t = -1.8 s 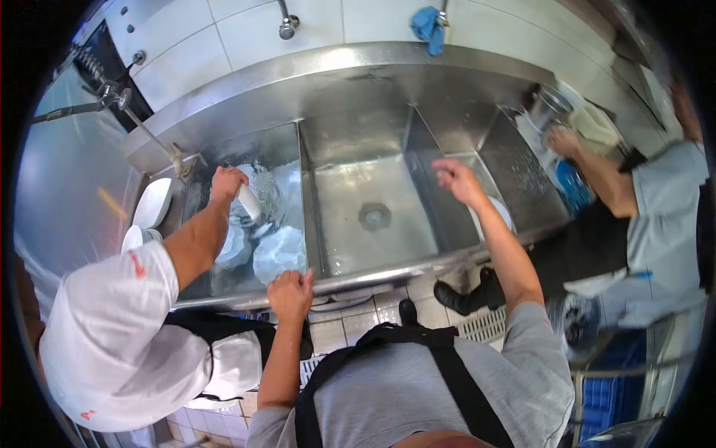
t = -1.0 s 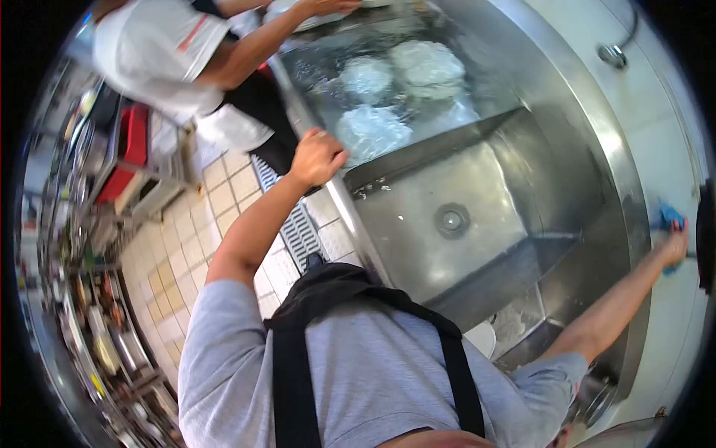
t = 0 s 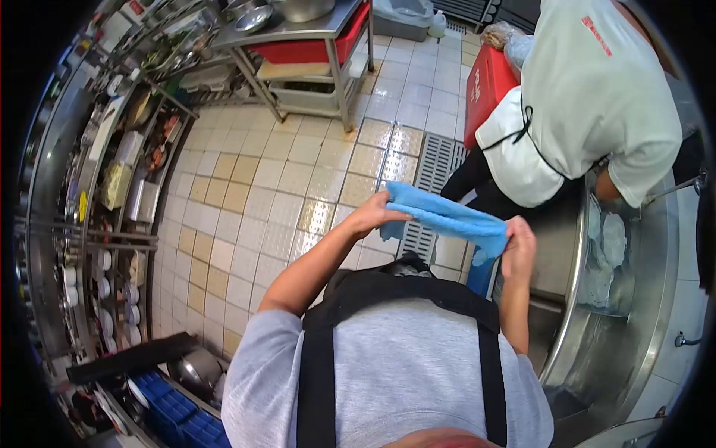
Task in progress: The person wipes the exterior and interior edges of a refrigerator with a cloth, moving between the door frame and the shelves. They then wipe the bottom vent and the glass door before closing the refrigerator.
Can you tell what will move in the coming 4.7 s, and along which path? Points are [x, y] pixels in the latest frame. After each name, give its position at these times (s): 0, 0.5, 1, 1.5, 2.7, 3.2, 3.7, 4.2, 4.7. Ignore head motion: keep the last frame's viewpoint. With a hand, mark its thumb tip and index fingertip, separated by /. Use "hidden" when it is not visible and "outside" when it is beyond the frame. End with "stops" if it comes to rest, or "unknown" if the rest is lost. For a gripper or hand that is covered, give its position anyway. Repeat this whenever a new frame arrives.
blue cleaning cloth: [445, 217] [416, 71] [422, 7] outside outside outside outside outside outside
left hand: [412, 217]/[413, 204] [416, 70]/[410, 63] [409, 6]/[422, 17] outside outside outside outside outside outside
right hand: [517, 220]/[512, 234] [431, 90]/[431, 82] [431, 3]/outside outside outside outside outside outside outside

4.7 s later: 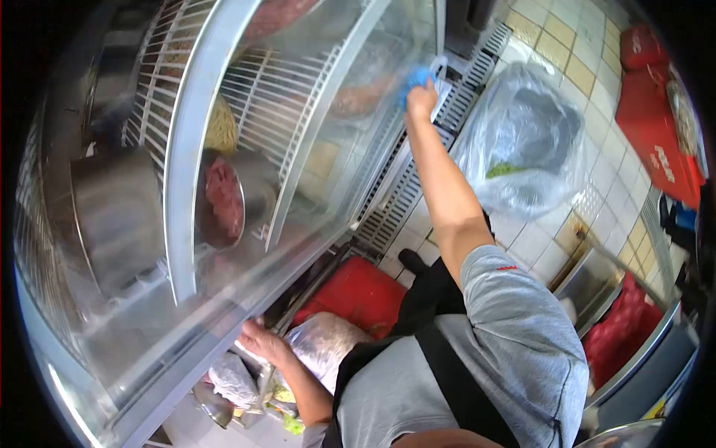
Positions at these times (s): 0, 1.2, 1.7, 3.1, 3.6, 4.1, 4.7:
blue cleaning cloth: [417, 85] [323, 181] [438, 162] [400, 150] [351, 240] [371, 209] [372, 217]
left hand: [238, 322]/[245, 313] [243, 319]/[242, 312] [239, 324]/[249, 318] [240, 327]/[233, 314] [247, 320]/[231, 303] stops
right hand: [416, 86]/[426, 76] [325, 199]/[326, 181] [447, 152]/[443, 145] [389, 149]/[398, 147] [363, 200]/[370, 198] [373, 185]/[376, 180] [360, 200]/[364, 203]

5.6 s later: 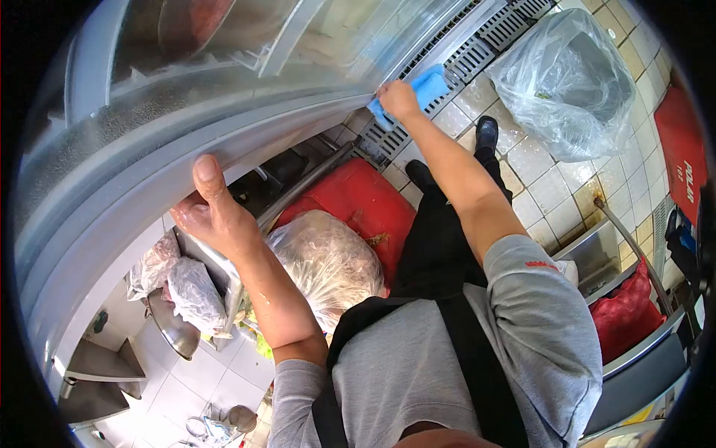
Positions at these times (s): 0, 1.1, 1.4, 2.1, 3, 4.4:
blue cleaning cloth: [416, 91] [384, 109] [386, 106] [409, 89] [434, 66] [387, 67]
right hand: [380, 89]/[384, 92] [381, 90]/[385, 90] [380, 89]/[384, 90] [384, 84]/[387, 85] [372, 94]/[383, 91] [388, 68]/[407, 43]

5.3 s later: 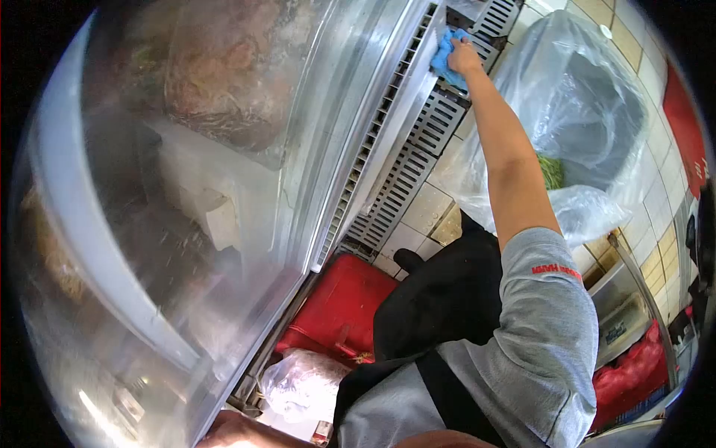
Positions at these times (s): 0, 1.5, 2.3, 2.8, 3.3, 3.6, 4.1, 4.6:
blue cleaning cloth: [449, 58] [442, 8] [445, 36] [496, 26] [448, 36] [464, 43] [431, 49] [366, 164]
left hand: outside/[176, 433] [165, 387]/[161, 392] [185, 415]/[171, 408] [181, 417]/[171, 416] [173, 398]/[171, 416] [168, 401]/[165, 417] [196, 424]/[189, 438] [206, 434]/[187, 437]
right hand: [450, 54]/[450, 38] [441, 5]/outside [442, 15]/outside [500, 5]/outside [446, 16]/outside [467, 19]/outside [418, 69]/[418, 42] [367, 172]/[358, 159]

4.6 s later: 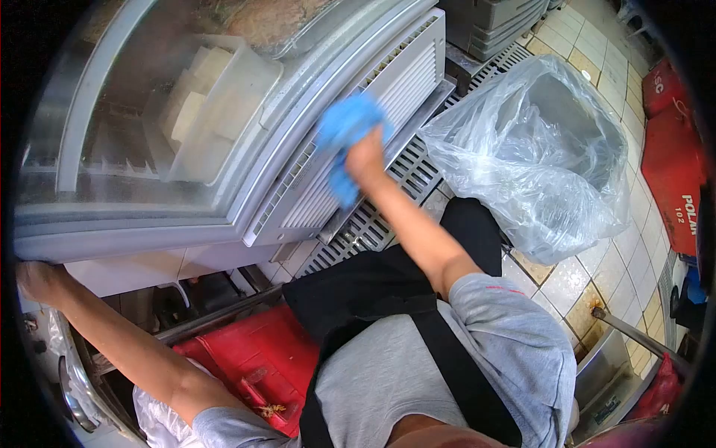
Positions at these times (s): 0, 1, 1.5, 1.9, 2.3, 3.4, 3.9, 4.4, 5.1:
blue cleaning cloth: [349, 132] [434, 76] [426, 106] [410, 123] [322, 237] hidden hidden [233, 211] [239, 215]
right hand: [347, 141]/[343, 124] [420, 84]/[430, 78] [426, 108]/[428, 103] [402, 138]/[405, 128] [323, 244]/[326, 230] unknown

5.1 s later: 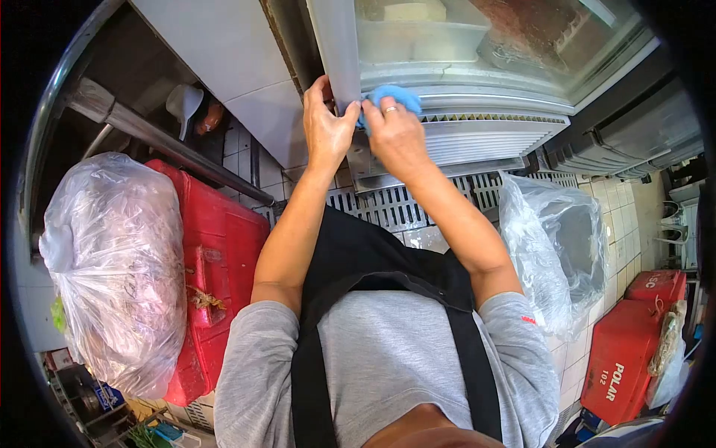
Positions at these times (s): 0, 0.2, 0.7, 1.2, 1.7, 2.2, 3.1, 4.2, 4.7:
blue cleaning cloth: [390, 103] [437, 113] [459, 109] [463, 106] [462, 105] [461, 104] [420, 104] [405, 5] [353, 101]
left hand: [356, 102]/[329, 79] [359, 105]/[326, 80] [367, 103]/[321, 70] [360, 101]/[323, 67] [365, 100]/[319, 70] [366, 103]/[318, 70] [346, 98]/[324, 66] [334, 91]/[327, 77] [283, 82]/[329, 78]
right hand: [378, 124]/[366, 105] [439, 115]/[436, 97] [449, 116]/[451, 96] [450, 116]/[453, 96] [449, 115]/[452, 95] [449, 115]/[452, 96] [410, 111]/[406, 100] outside [363, 112]/[351, 93]

